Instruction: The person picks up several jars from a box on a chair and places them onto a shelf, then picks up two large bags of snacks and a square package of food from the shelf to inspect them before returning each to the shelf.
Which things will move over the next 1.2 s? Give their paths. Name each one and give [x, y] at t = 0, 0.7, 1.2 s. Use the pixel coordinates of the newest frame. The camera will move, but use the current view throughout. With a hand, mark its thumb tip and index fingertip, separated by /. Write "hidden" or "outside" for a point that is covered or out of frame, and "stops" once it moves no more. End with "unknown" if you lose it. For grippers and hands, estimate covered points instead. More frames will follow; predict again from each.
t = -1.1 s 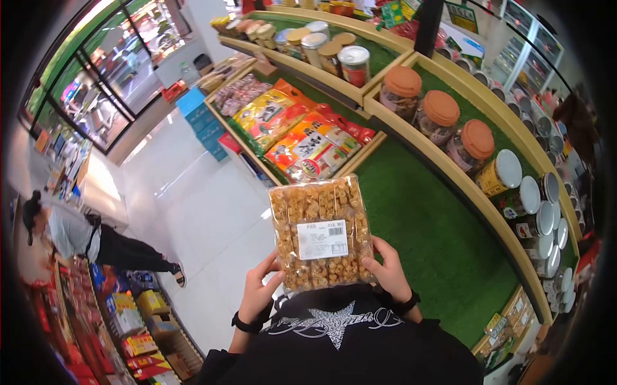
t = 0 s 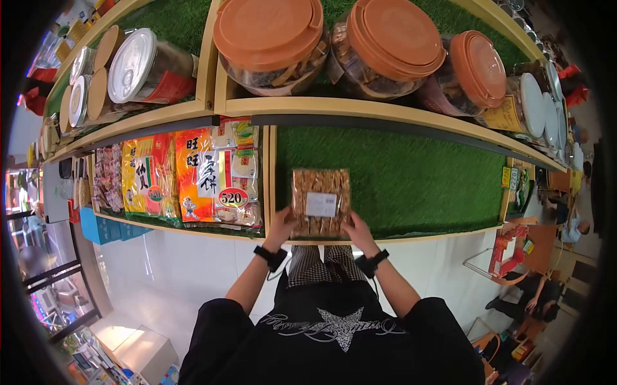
square clear package of golden-brown snack with white label: [321, 203] [310, 148] [310, 148]
left hand: [296, 221]/[295, 208] [292, 196]/[283, 178] [296, 197]/[285, 177]
right hand: [341, 224]/[346, 210] [333, 206]/[350, 187] [320, 201]/[341, 180]

